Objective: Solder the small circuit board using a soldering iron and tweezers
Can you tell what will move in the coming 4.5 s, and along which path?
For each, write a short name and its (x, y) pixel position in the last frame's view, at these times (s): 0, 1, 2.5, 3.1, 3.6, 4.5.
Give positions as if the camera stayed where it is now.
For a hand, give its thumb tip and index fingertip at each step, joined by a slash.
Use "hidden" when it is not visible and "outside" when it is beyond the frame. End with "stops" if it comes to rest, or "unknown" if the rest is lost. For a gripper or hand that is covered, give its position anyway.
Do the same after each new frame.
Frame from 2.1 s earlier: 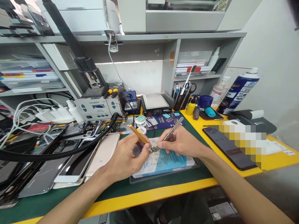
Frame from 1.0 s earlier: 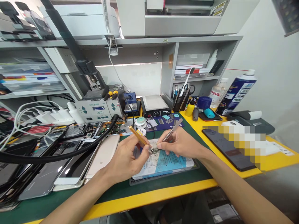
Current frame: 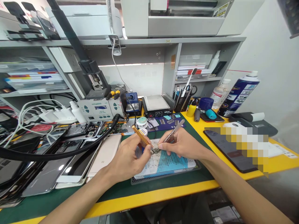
silver metal tweezers: (173, 132) (173, 133) (172, 133) (171, 134) (172, 134) (177, 123)
right hand: (158, 146)/(159, 147) (159, 147)/(160, 149) (158, 148)/(160, 148) (157, 148)/(158, 150) (157, 148)/(158, 149) (163, 131)/(167, 137)

